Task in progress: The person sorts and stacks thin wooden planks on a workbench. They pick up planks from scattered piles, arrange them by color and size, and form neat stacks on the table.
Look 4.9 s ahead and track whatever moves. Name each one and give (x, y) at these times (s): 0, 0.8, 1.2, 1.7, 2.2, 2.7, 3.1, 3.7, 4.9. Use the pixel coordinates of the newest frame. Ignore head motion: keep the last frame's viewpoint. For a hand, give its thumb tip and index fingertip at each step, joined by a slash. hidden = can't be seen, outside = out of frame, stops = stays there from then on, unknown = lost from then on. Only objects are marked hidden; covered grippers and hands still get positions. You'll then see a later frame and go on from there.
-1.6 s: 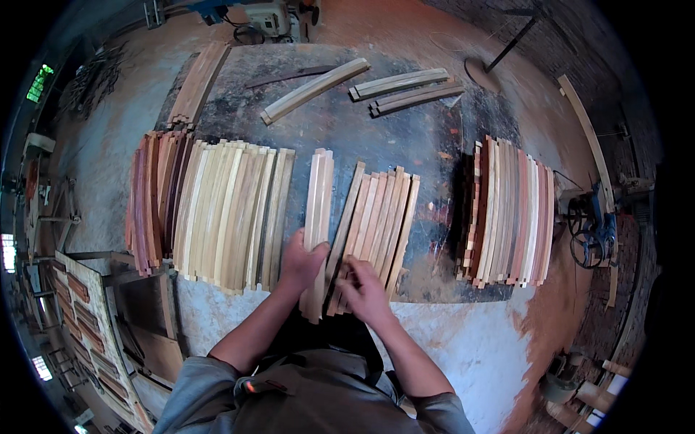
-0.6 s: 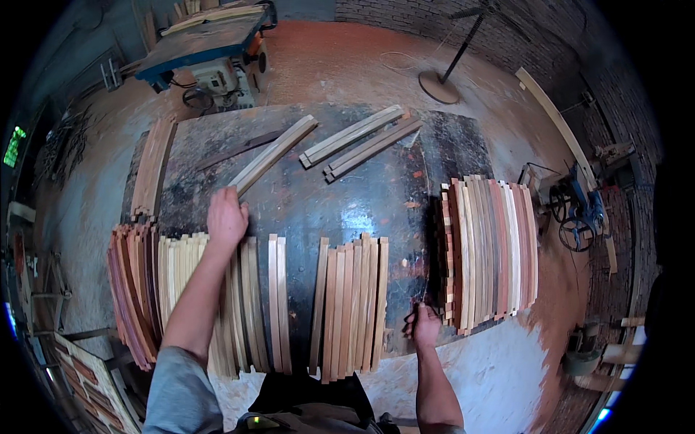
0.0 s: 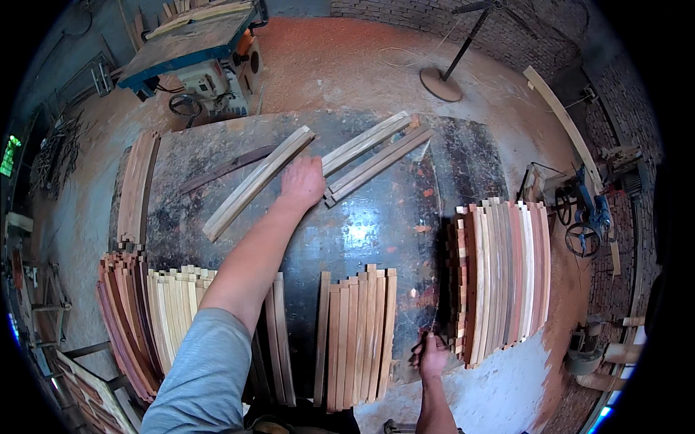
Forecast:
pair of pale cream planks: (257, 181) (258, 177) (247, 183) (242, 189) stops
pair of pale cream planks: (357, 146) (277, 184) (267, 193) (255, 203) stops
pair of dark brown planks: (379, 165) (379, 165) (379, 165) (380, 170) (334, 212) (286, 259) (280, 299) (226, 266) (474, 308)
left hand: (318, 178)/(313, 167) (255, 215)/(238, 183) (251, 217)/(243, 182) (358, 192)/(355, 184) (319, 252)/(330, 248) (268, 297)/(282, 287) (268, 340)/(266, 305) (230, 323)/(216, 288) (452, 347)/(444, 319)
right hand: (432, 333)/(422, 342) (432, 333)/(424, 344) (429, 334)/(420, 347) (434, 333)/(423, 335) (434, 330)/(423, 336) (429, 328)/(420, 335) (430, 326)/(422, 337) (431, 328)/(420, 332) (449, 389)/(444, 390)

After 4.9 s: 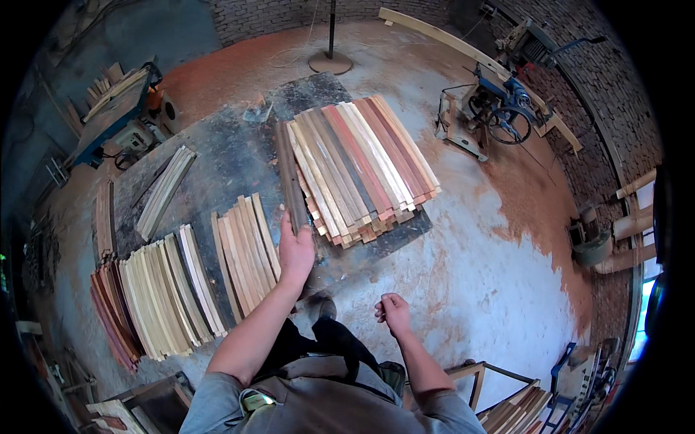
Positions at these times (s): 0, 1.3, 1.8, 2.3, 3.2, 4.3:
pair of dark brown planks: (291, 182) (328, 255) (337, 192) (349, 164) (355, 158) (367, 158)
left hand: (303, 226)/(287, 207) (295, 324)/(303, 295) (330, 277)/(315, 239) (363, 251)/(333, 230) (330, 265)/(311, 250) (324, 254)/(321, 246)
right hand: (383, 297)/(379, 300) (323, 252)/(312, 246) (324, 199)/(332, 197) (336, 163)/(353, 152) (343, 156)/(361, 144) (357, 155)/(374, 148)

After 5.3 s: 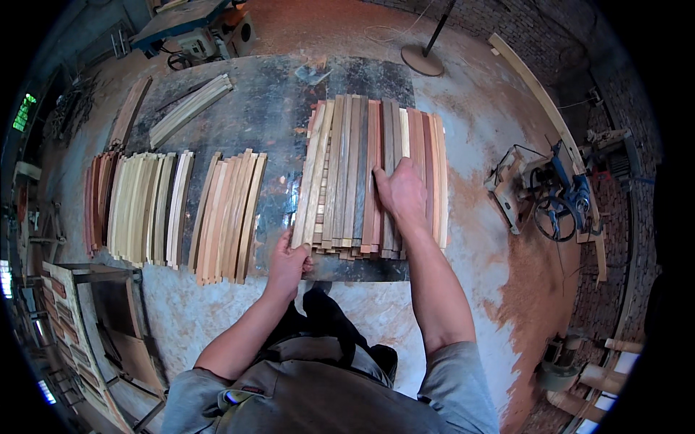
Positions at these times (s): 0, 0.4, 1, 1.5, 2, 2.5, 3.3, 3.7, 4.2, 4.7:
pair of dark brown planks: (392, 177) (392, 176) (398, 174) (406, 167) (415, 177) (424, 180) (405, 181) (396, 176) (395, 177) (403, 173)
orange-red plank with pale side: (306, 174) (301, 178) (227, 179) (150, 211) (103, 194) (96, 185) (94, 196) stops
light yellowish plank: (318, 174) (318, 174) (318, 174) (318, 174) (318, 174) (318, 174) (318, 174) (318, 172) (280, 166) (159, 195)
left hand: (308, 247)/(299, 227) (286, 246)/(289, 236) (238, 258)/(258, 250) (169, 238)/(188, 224) (116, 227)/(113, 224) (101, 212)/(95, 213) (168, 179)/(169, 167) (314, 224)/(305, 205) (279, 219)/(287, 206) (165, 235)/(159, 231)
right hand: (381, 170)/(403, 169) (381, 168)/(405, 170) (385, 170)/(410, 167) (396, 171)/(419, 167) (407, 172)/(429, 162) (413, 175)/(439, 166) (393, 177)/(418, 179) (385, 172)/(409, 174) (384, 170)/(408, 171) (390, 170)/(413, 165)

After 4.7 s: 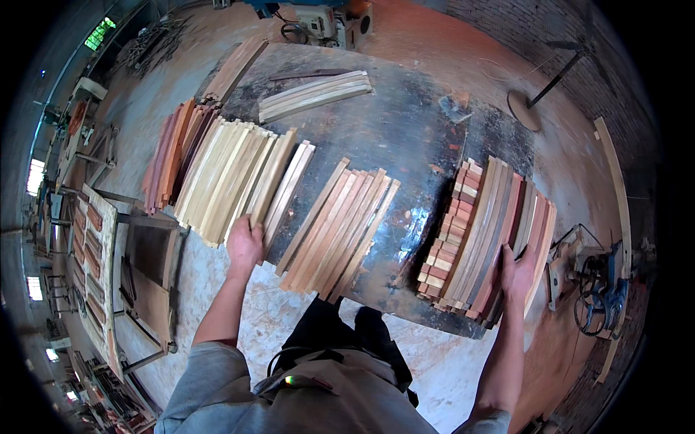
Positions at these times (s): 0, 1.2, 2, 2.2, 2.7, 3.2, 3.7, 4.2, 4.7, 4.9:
pair of greyish tan planks: (476, 232) (475, 230) (462, 227) (467, 225) (479, 229) (475, 219) (441, 222) (324, 199) (218, 173) (227, 181)
left hand: (258, 224)/(250, 216) (447, 291)/(446, 261) (430, 282)/(434, 268) (434, 282)/(435, 258) (447, 299)/(456, 268) (449, 270)/(448, 236) (418, 247)/(425, 238) (320, 231)/(314, 212) (223, 211)/(211, 194) (275, 205)/(265, 186)

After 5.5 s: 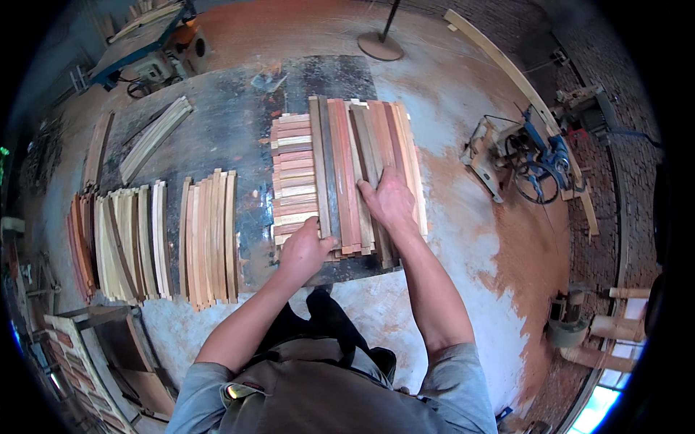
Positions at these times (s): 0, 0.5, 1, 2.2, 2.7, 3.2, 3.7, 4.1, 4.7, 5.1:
pair of dark brown planks: (372, 182) (376, 183) (371, 183) (387, 177) (390, 177) (373, 180) (371, 182) (374, 182) (382, 179) (381, 180)
tan plank with dark knot: (320, 174) (311, 181) (311, 189) (187, 203) (115, 245) stops
dark grey plank: (330, 173) (330, 173) (330, 173) (330, 173) (330, 173) (330, 173) (320, 173) (300, 190) (297, 191) (274, 188)
left hand: (333, 242)/(317, 222) (317, 244)/(319, 237) (312, 248)/(317, 240) (196, 262)/(193, 255) (140, 282)/(132, 281) (271, 234)/(263, 219) (325, 233)/(323, 227) (308, 259)/(310, 251) (306, 251)/(307, 251) (282, 256)/(283, 247)
right hand: (363, 183)/(387, 174) (364, 182)/(387, 173) (364, 183)/(386, 175) (369, 181)/(394, 171) (378, 184)/(398, 181) (366, 185)/(389, 179) (364, 183)/(386, 176) (365, 182)/(388, 175) (370, 182)/(395, 169) (370, 180)/(392, 174)

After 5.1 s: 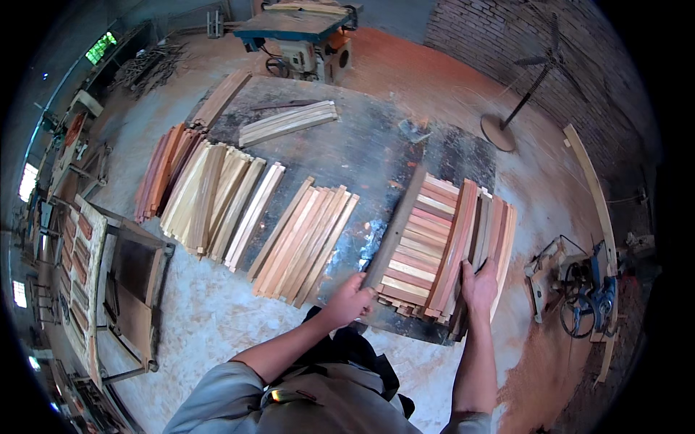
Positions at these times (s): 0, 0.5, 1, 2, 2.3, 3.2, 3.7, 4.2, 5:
pair of dark brown planks: (476, 265) (475, 265) (475, 264) (480, 265) (480, 265) (479, 266) (472, 265) (460, 270) (397, 259)
dark grey plank: (395, 232) (369, 233) (367, 233) (348, 234) (303, 218) (266, 216) (253, 217) stops
left hand: (371, 291)/(373, 283) (344, 289)/(349, 282) (343, 289)/(346, 278) (334, 286)/(338, 284) (289, 267)/(288, 263) (251, 244)/(240, 227) (244, 237)/(234, 218) (392, 312)/(397, 285) (366, 313)/(378, 312)
right hand: (469, 261)/(485, 263) (466, 263)/(487, 261) (468, 262)/(488, 262) (472, 262)/(492, 259) (471, 262)/(493, 258) (469, 264)/(485, 271) (465, 264)/(480, 269) (466, 264)/(452, 267) (407, 245)/(393, 245)

